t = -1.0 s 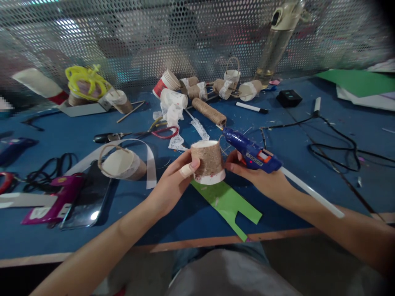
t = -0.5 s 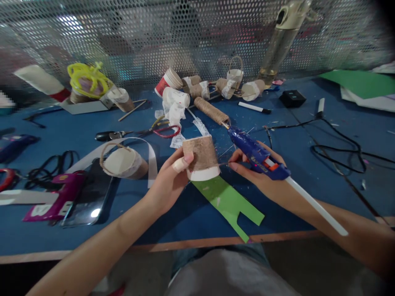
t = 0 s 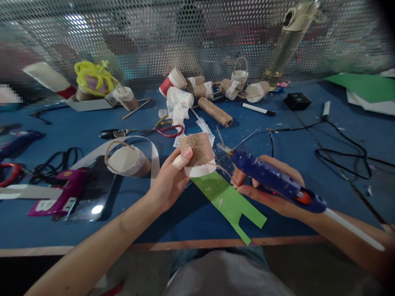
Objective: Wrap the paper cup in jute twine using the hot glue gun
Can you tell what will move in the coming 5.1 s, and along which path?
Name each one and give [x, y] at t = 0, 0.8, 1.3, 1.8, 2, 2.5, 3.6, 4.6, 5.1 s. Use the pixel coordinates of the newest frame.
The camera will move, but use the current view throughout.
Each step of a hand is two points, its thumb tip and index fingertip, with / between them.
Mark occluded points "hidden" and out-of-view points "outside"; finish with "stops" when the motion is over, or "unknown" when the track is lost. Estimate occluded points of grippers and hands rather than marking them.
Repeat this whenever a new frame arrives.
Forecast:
twine-wrapped paper cup: [197, 155] [192, 152] [191, 150] [193, 151] [190, 151] [193, 153] [200, 157] [207, 161] [210, 163]
blue hot glue gun: [275, 180] [266, 191] [264, 190] [262, 193] [262, 187] [259, 193] [270, 170] [263, 163] [259, 161]
left hand: [191, 147]/[200, 144] [188, 151]/[190, 134] [188, 149]/[191, 134] [187, 148]/[192, 136] [182, 146]/[191, 136] [181, 146]/[188, 132] [190, 150]/[192, 133] [199, 156]/[200, 137] [202, 157]/[203, 139]
right hand: [236, 190]/[249, 184] [242, 189]/[258, 191] [246, 188]/[263, 189] [246, 185]/[261, 190] [244, 186]/[260, 188] [246, 192]/[259, 192] [238, 176]/[244, 168] [233, 178]/[246, 172] [232, 176]/[244, 170]

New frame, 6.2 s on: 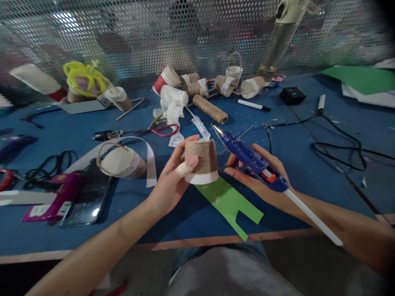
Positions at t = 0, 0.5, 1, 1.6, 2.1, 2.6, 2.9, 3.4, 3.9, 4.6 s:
twine-wrapped paper cup: [201, 161] [192, 152] [189, 148] [187, 151] stops
blue hot glue gun: [252, 160] [266, 144] [270, 173] [258, 182] [257, 187] [257, 190] [257, 187] [255, 185] stops
jute twine spool: [210, 109] [210, 110] [234, 106] stops
left hand: [197, 157]/[197, 139] [178, 146]/[189, 134] [176, 140]/[191, 137] [175, 145]/[187, 131] [181, 148]/[185, 133] [184, 151]/[187, 136] [182, 149]/[184, 134] [180, 148]/[183, 132] [175, 146]/[182, 138] [172, 145]/[183, 137]
right hand: [225, 177]/[236, 166] [239, 151]/[251, 155] [236, 183]/[242, 176] [236, 187]/[244, 186] [240, 184]/[252, 187] [241, 184]/[254, 188] [243, 185]/[254, 187] [241, 186]/[254, 186] [240, 186]/[253, 186] [241, 190]/[254, 188]

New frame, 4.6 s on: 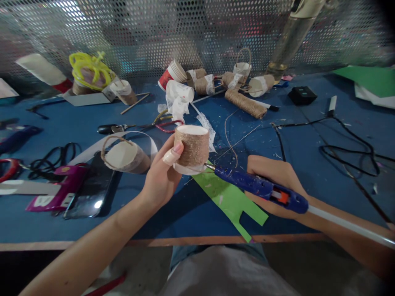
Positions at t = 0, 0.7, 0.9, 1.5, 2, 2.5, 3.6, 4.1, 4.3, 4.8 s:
twine-wrapped paper cup: [191, 150] [192, 151] [190, 150] [200, 154] [205, 157] [207, 158] [213, 161] [198, 147] [195, 149] [193, 152]
blue hot glue gun: [259, 187] [262, 190] [261, 183] [272, 170] [274, 163] [266, 156] [261, 154] [263, 148] [256, 151] [255, 158]
left hand: [178, 141]/[190, 134] [178, 141]/[186, 134] [178, 139]/[186, 135] [189, 145]/[197, 139] [200, 149]/[202, 138] [200, 150]/[204, 140] [207, 160]/[210, 143] [181, 136]/[195, 132] [183, 135]/[198, 133] [181, 139]/[191, 134]
right hand: [246, 190]/[260, 189] [244, 191]/[260, 190] [245, 186]/[260, 187] [239, 174]/[243, 165] [235, 177]/[252, 173] [231, 173]/[247, 169] [230, 171]/[245, 166] [234, 159]/[249, 160] [232, 165]/[240, 159] [233, 172]/[238, 165]

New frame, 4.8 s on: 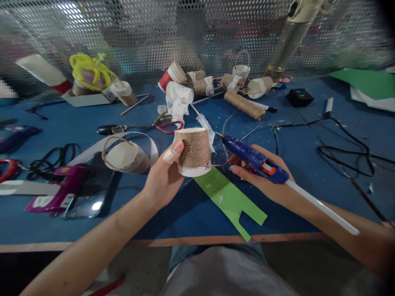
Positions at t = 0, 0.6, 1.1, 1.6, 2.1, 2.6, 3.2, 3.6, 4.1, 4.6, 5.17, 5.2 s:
twine-wrapped paper cup: [193, 152] [191, 150] [190, 146] [191, 147] [191, 150] [190, 149] [195, 151] [202, 153] stops
blue hot glue gun: [254, 159] [263, 185] [261, 184] [261, 187] [260, 191] [258, 184] [269, 162] [257, 155] [254, 162] [273, 162] [279, 158] [279, 157]
left hand: [181, 139]/[191, 135] [175, 136]/[192, 133] [180, 142]/[189, 133] [180, 140]/[187, 132] [179, 141]/[192, 134] [171, 134]/[190, 130] [177, 135]/[188, 132] [186, 138]/[200, 136] [188, 138]/[202, 137] [188, 142]/[198, 138] [191, 142]/[199, 141] [191, 143]/[199, 141]
right hand: [232, 172]/[238, 165] [241, 189]/[254, 189] [245, 185]/[260, 187] [245, 188]/[260, 188] [245, 192]/[260, 189] [240, 187]/[259, 188] [244, 166]/[253, 173] [228, 176]/[234, 163] [228, 181]/[233, 167] [235, 173]/[249, 171] [238, 168]/[249, 165] [238, 168]/[249, 165]

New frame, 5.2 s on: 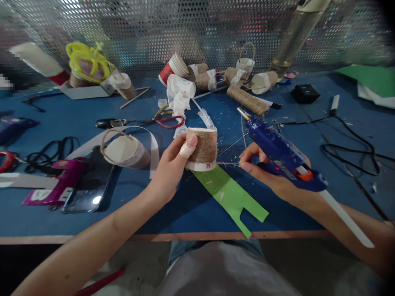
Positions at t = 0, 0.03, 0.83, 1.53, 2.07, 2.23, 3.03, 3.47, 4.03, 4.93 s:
twine-wrapped paper cup: [201, 149] [202, 150] [210, 156] [215, 157] [208, 154] [209, 155] [196, 147] [192, 143] stops
blue hot glue gun: [283, 155] [283, 154] [267, 147] [263, 148] [260, 144] [269, 134] [279, 163] [275, 172] [268, 182] [261, 185]
left hand: [193, 137]/[201, 136] [193, 138]/[201, 136] [196, 138]/[210, 138] [201, 144]/[213, 141] [200, 146]/[210, 141] [197, 149]/[208, 141] [185, 135]/[201, 132] [181, 135]/[194, 126] [188, 137]/[193, 126] [192, 141]/[193, 128]
right hand: [240, 165]/[251, 161] [240, 164]/[251, 161] [234, 163]/[251, 159] [233, 166]/[248, 161] [238, 159]/[249, 152] [242, 146]/[254, 146] [241, 178]/[254, 168] [246, 172]/[258, 179] [247, 181]/[263, 186] [246, 186]/[260, 186]

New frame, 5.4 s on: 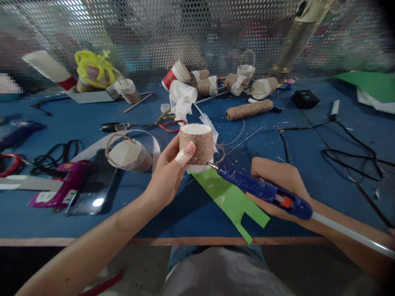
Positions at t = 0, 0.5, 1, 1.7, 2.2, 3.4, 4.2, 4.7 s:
twine-wrapped paper cup: [196, 147] [194, 147] [195, 149] [205, 153] [213, 159] [206, 155] [215, 159] [217, 161]
blue hot glue gun: [263, 189] [263, 184] [264, 187] [277, 160] [266, 162] [280, 146] [267, 146] [267, 147]
left hand: [192, 142]/[198, 130] [182, 139]/[195, 134] [177, 137]/[190, 130] [190, 141]/[202, 137] [205, 145]/[216, 143] [204, 146]/[203, 144] [202, 151]/[209, 146] [205, 156]/[211, 150]
right hand: [247, 189]/[261, 190] [248, 184]/[262, 188] [248, 187]/[263, 189] [239, 175]/[256, 171] [234, 174]/[243, 170] [244, 162]/[257, 166] [241, 164]/[252, 166] [240, 164]/[250, 167]

